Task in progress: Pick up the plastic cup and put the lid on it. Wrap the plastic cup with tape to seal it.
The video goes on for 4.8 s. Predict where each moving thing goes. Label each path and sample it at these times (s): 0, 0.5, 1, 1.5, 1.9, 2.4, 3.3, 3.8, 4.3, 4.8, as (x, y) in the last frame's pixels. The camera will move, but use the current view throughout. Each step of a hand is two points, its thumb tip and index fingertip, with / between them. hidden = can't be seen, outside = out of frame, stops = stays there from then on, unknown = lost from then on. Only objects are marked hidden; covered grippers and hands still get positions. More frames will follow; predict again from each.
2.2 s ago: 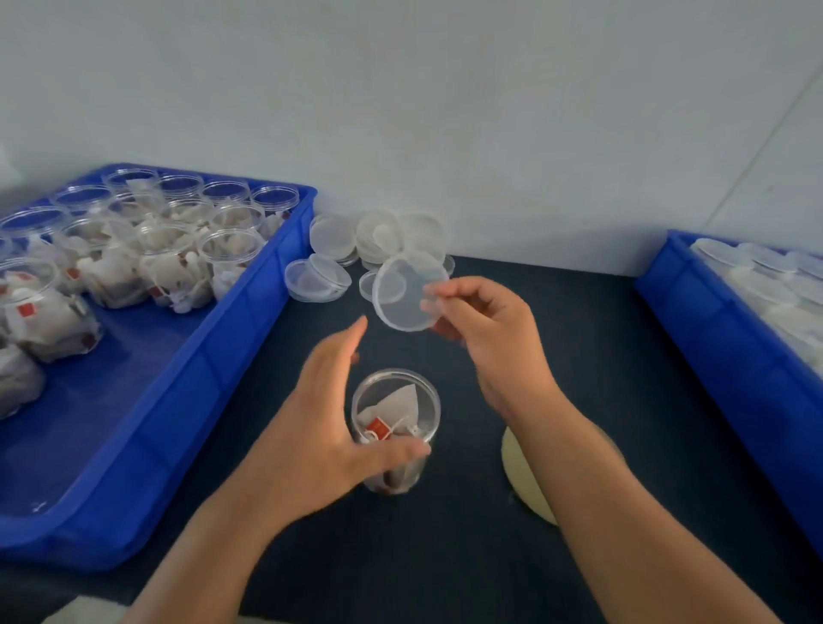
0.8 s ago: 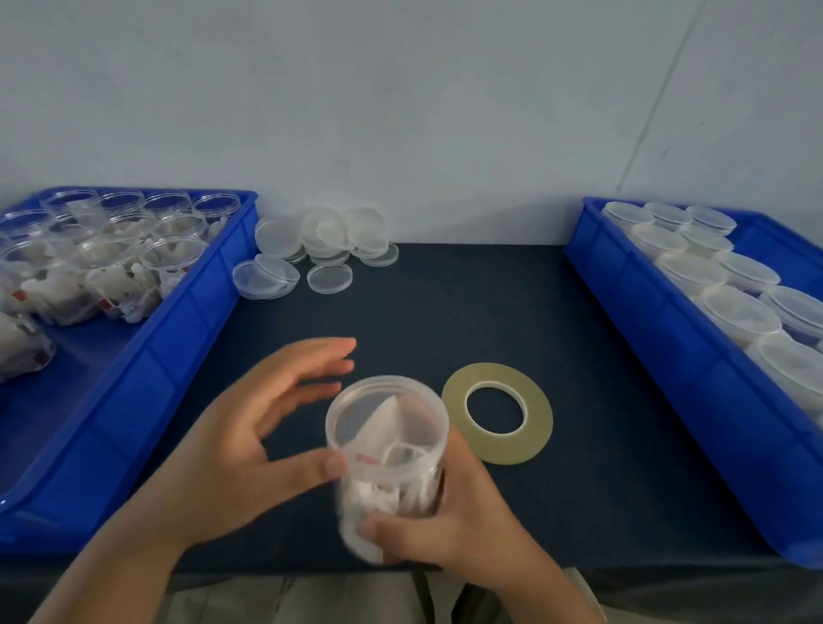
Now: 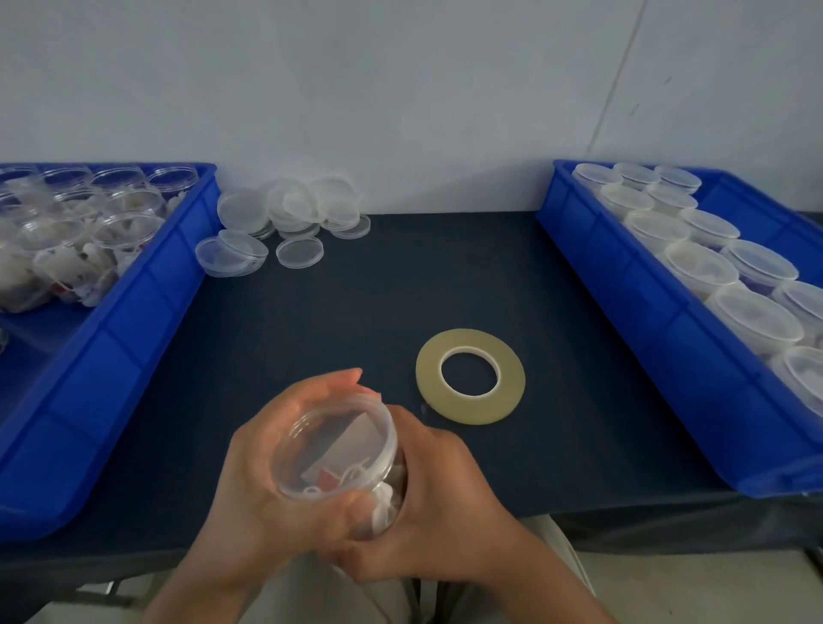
clear plastic cup of tea bags: (356, 479) (333, 413) (333, 398) (333, 398) (333, 398) (330, 395) (332, 421) (334, 436) (335, 457) (334, 455)
translucent round plastic lid: (334, 445) (327, 381) (335, 372) (335, 372) (335, 372) (334, 369) (347, 351) (349, 361) (356, 376) (359, 380)
yellowish tape roll: (469, 376) (468, 375) (460, 366) (456, 425) (438, 435) (449, 361) (431, 374) (437, 381) (430, 388) (426, 397)
left hand: (375, 496)/(361, 375) (361, 420)/(318, 314) (398, 385)/(365, 315) (402, 407)/(400, 403) (405, 413)/(393, 434) (389, 409)/(296, 345) (366, 373)/(333, 330) (361, 380)/(339, 339) (361, 403)/(351, 347) (397, 413)/(365, 335)
right hand: (333, 530)/(344, 427) (450, 422)/(460, 382) (443, 409)/(460, 393) (434, 471)/(450, 450) (437, 448)/(408, 433) (433, 383)/(414, 392) (400, 374)/(402, 400) (393, 376)/(397, 402) (377, 391)/(385, 378) (378, 394)/(389, 383)

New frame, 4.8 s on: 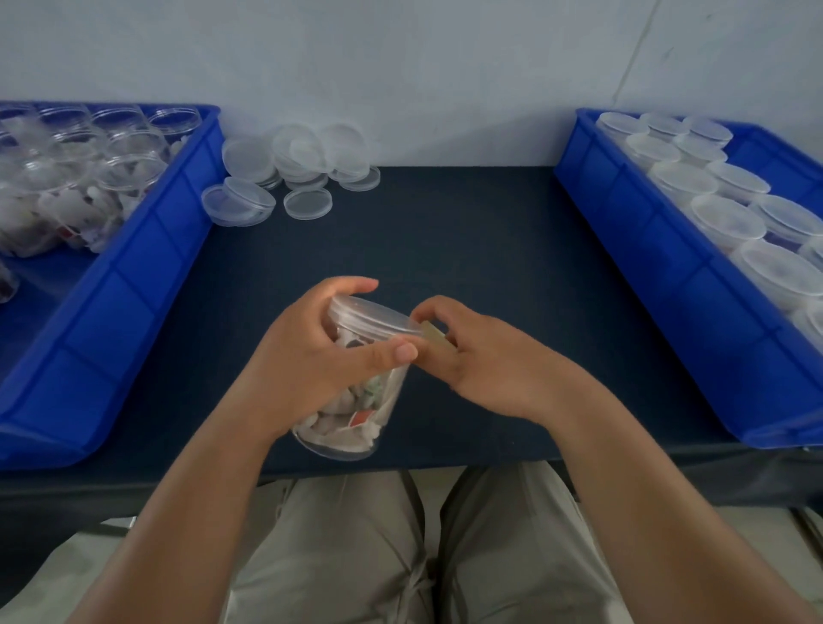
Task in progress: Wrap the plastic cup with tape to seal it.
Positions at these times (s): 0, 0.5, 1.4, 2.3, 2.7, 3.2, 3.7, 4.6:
clear plastic cup of tea bags: (355, 382) (347, 391) (366, 376) (355, 381) (369, 397) (379, 388) (346, 368) (380, 379)
translucent round plastic lid: (375, 318) (367, 327) (381, 310) (367, 316) (387, 325) (386, 323) (349, 304) (390, 315)
yellowish tape roll: (441, 341) (451, 338) hidden (436, 341) (446, 347) (458, 355) (457, 346) (454, 331)
left hand: (415, 348)/(381, 277) (381, 313)/(377, 296) (336, 282)/(373, 296) (371, 301)/(360, 285) (361, 295)/(393, 331) (411, 321)/(382, 294) (354, 287)/(347, 284) (376, 310)/(386, 310)
right hand: (395, 333)/(404, 327) (435, 341)/(414, 330) (410, 312)/(405, 318) (424, 335)/(411, 312) (418, 328)/(397, 301) (399, 329)/(403, 307) (443, 330)/(428, 327) (427, 325)/(420, 327)

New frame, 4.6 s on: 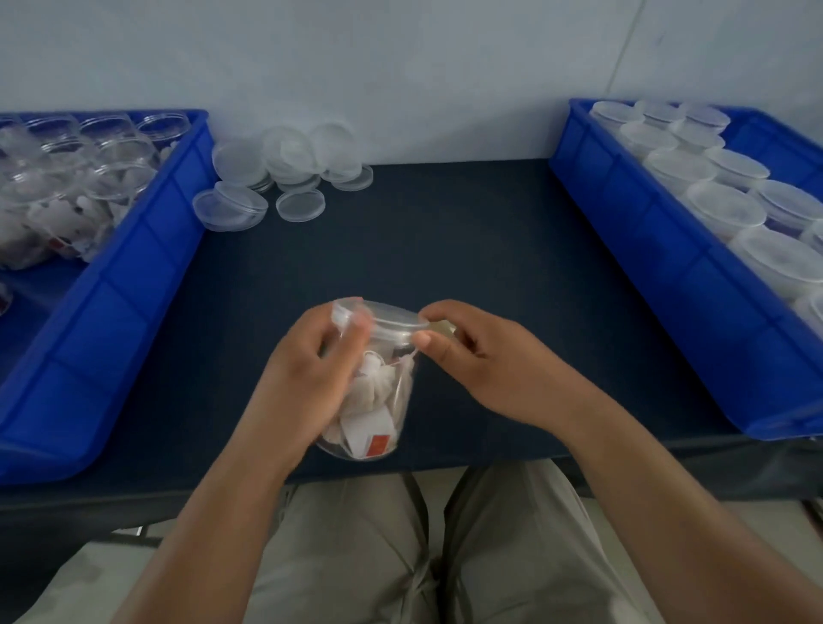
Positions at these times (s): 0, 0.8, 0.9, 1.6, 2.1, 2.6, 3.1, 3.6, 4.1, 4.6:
clear plastic cup of tea bags: (370, 385) (350, 405) (351, 411) (363, 395) (339, 396) (336, 401) (293, 404) (310, 400) (347, 443) (489, 401)
translucent round plastic lid: (381, 318) (356, 330) (361, 332) (361, 337) (342, 334) (344, 341) (289, 342) (308, 336) (355, 374) (514, 347)
yellowish tape roll: (447, 332) (440, 329) (438, 331) (437, 342) (428, 344) (485, 328) (513, 318) (504, 320) stops
left hand: (366, 313)/(378, 312) (360, 343)/(363, 305) (353, 343)/(377, 321) (394, 364)/(350, 288) (377, 352)/(336, 265) (371, 368)/(357, 299) (310, 358)/(309, 293) (340, 346)/(330, 281) (366, 392)/(381, 301) (447, 304)/(473, 285)
right hand: (419, 327)/(413, 328) (426, 337)/(409, 323) (420, 332)/(407, 328) (405, 346)/(410, 345) (413, 358)/(390, 360) (410, 339)/(400, 339) (458, 335)/(459, 335) (401, 337)/(402, 282) (387, 418)/(353, 334) (520, 403)/(497, 309)

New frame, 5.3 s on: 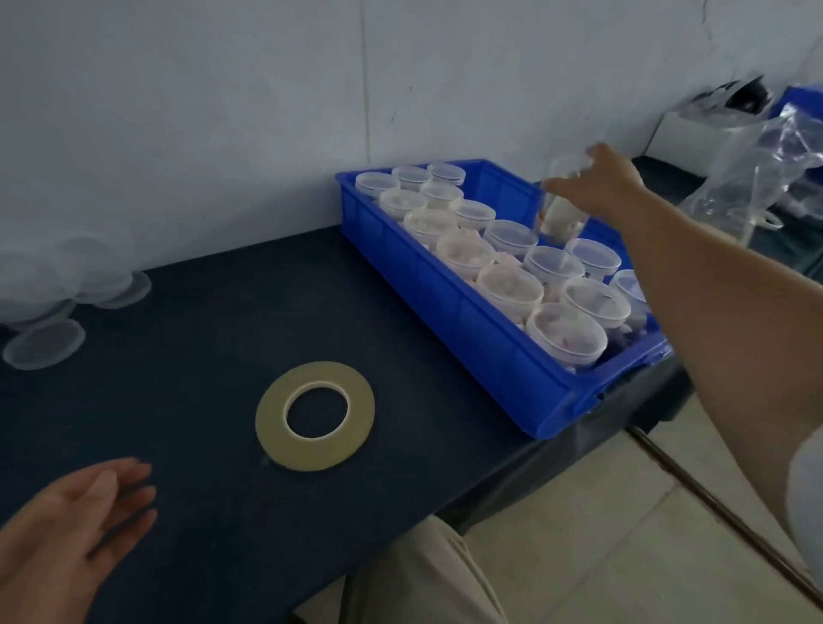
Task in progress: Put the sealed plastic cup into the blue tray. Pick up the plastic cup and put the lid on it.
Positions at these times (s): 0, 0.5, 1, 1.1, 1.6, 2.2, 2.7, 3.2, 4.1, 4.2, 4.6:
clear plastic cup of tea bags: (566, 206) (555, 247) (527, 253) (527, 253) hidden hidden hidden hidden hidden hidden hidden
translucent round plastic lid: (572, 167) (557, 231) (527, 240) (527, 240) hidden hidden hidden hidden hidden hidden hidden
clear plastic cup of tea bags with label: outside outside outside outside outside outside outside (0, 533) (43, 525) (43, 521) outside
translucent round plastic lid: (44, 344) (44, 344) (44, 344) (44, 344) (44, 344) (44, 344) (44, 344) (60, 328) (28, 484) (16, 481) outside
left hand: (100, 483)/(147, 485) (108, 487)/(157, 487) (50, 548)/(87, 531) (15, 587)/(49, 555) outside outside outside (57, 588)/outside (85, 513)/(63, 396) (82, 499)/(50, 404) outside/(61, 508)
right hand: (538, 181)/(587, 150) (527, 212)/(563, 210) (310, 222)/(330, 243) (207, 361)/(257, 381) (99, 600)/(160, 595) (103, 597)/(160, 594) (39, 430)/(36, 423) (76, 365)/(67, 369) outside/(12, 472) outside/(24, 474) outside

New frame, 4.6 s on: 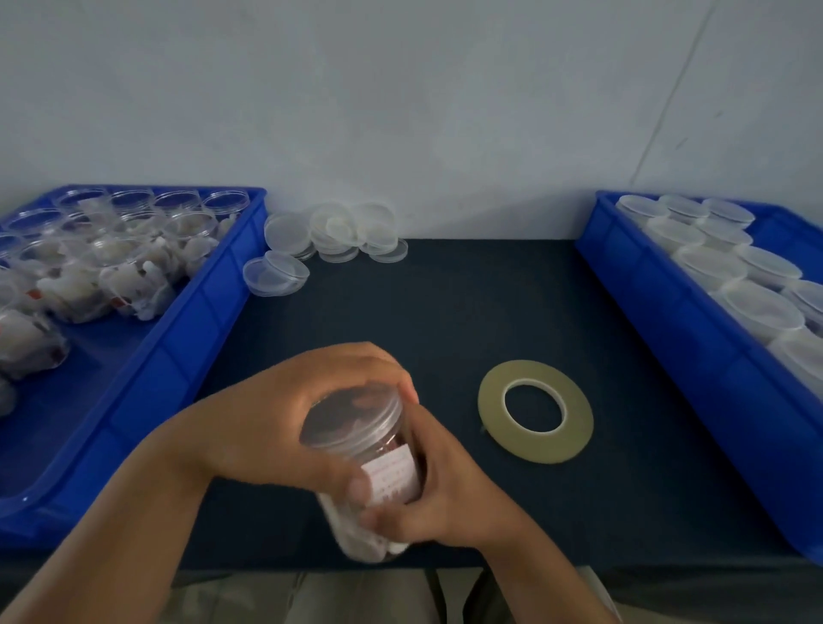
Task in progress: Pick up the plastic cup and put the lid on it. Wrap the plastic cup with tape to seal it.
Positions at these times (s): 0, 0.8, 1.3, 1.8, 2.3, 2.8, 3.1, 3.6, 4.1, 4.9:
yellowish tape roll: (535, 410) (535, 410) (535, 410) (535, 410) (535, 410) (535, 410) (535, 410) (535, 410) (535, 410) (513, 410)
clear plastic cup of tea bags with label: (369, 479) (397, 464) (405, 501) (411, 474) (399, 526) (409, 520) (411, 456) (413, 482) (410, 470) (437, 446)
translucent round plastic lid: (351, 418) (386, 424) (388, 432) (409, 409) (387, 444) (385, 447) (407, 396) (406, 424) (400, 425) (427, 424)
left hand: (383, 482)/(416, 395) (437, 488)/(405, 350) (407, 490)/(443, 407) (398, 458)/(399, 328) (418, 491)/(447, 398) (464, 489)/(449, 459) (397, 436)/(389, 323) (434, 465)/(422, 356) (434, 467)/(404, 369) (491, 420)/(478, 373)
right hand: (358, 492)/(354, 400) (375, 508)/(406, 395) (389, 542)/(396, 415) (384, 508)/(401, 399) (378, 540)/(364, 427) (390, 517)/(382, 438) (381, 484)/(403, 384) (388, 509)/(397, 403) (409, 517)/(415, 417) (497, 458)/(516, 441)

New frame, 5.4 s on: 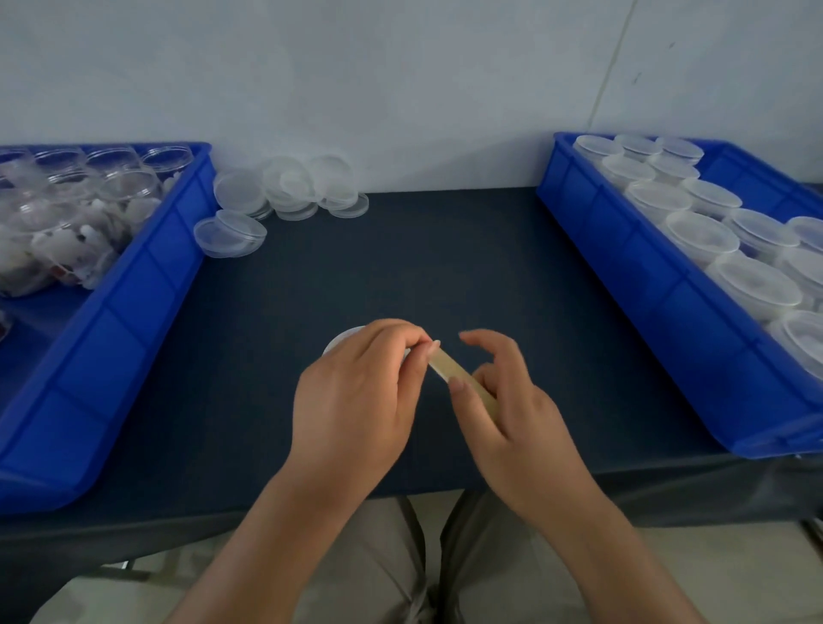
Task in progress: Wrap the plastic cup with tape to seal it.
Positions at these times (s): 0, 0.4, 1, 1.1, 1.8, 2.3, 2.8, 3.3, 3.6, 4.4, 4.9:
yellowish tape roll: (463, 381) (452, 371) (461, 359) (459, 363) (461, 369) (453, 370) (451, 380) (447, 379) (452, 380) (451, 388) (450, 390)
clear plastic cup of tea bags with label: (391, 375) (391, 375) (385, 378) (384, 378) (378, 381) (372, 389) (367, 386) (361, 390) (362, 391) (356, 382) (355, 385)
translucent round plastic lid: (350, 345) (350, 345) (361, 338) (363, 337) (374, 330) (379, 328) (376, 321) (378, 327) (382, 330) (375, 321) (376, 323)
left hand: (421, 338)/(417, 347) (454, 361)/(436, 346) (441, 359)/(434, 355) (428, 350)/(434, 348) (400, 363)/(346, 309) (378, 340)/(364, 307) (375, 323)/(365, 296) (379, 333)/(373, 299) (397, 363)/(377, 288) (398, 353)/(358, 265) (395, 355)/(366, 269)
right hand: (455, 383)/(455, 348) (454, 371)/(420, 343) (449, 366)/(431, 344) (451, 363)/(433, 344) (446, 356)/(436, 359) (422, 344)/(417, 351) (418, 343)/(418, 355) (414, 353)/(416, 365) (412, 357)/(417, 369) (425, 353)/(416, 368) (409, 355)/(416, 370)

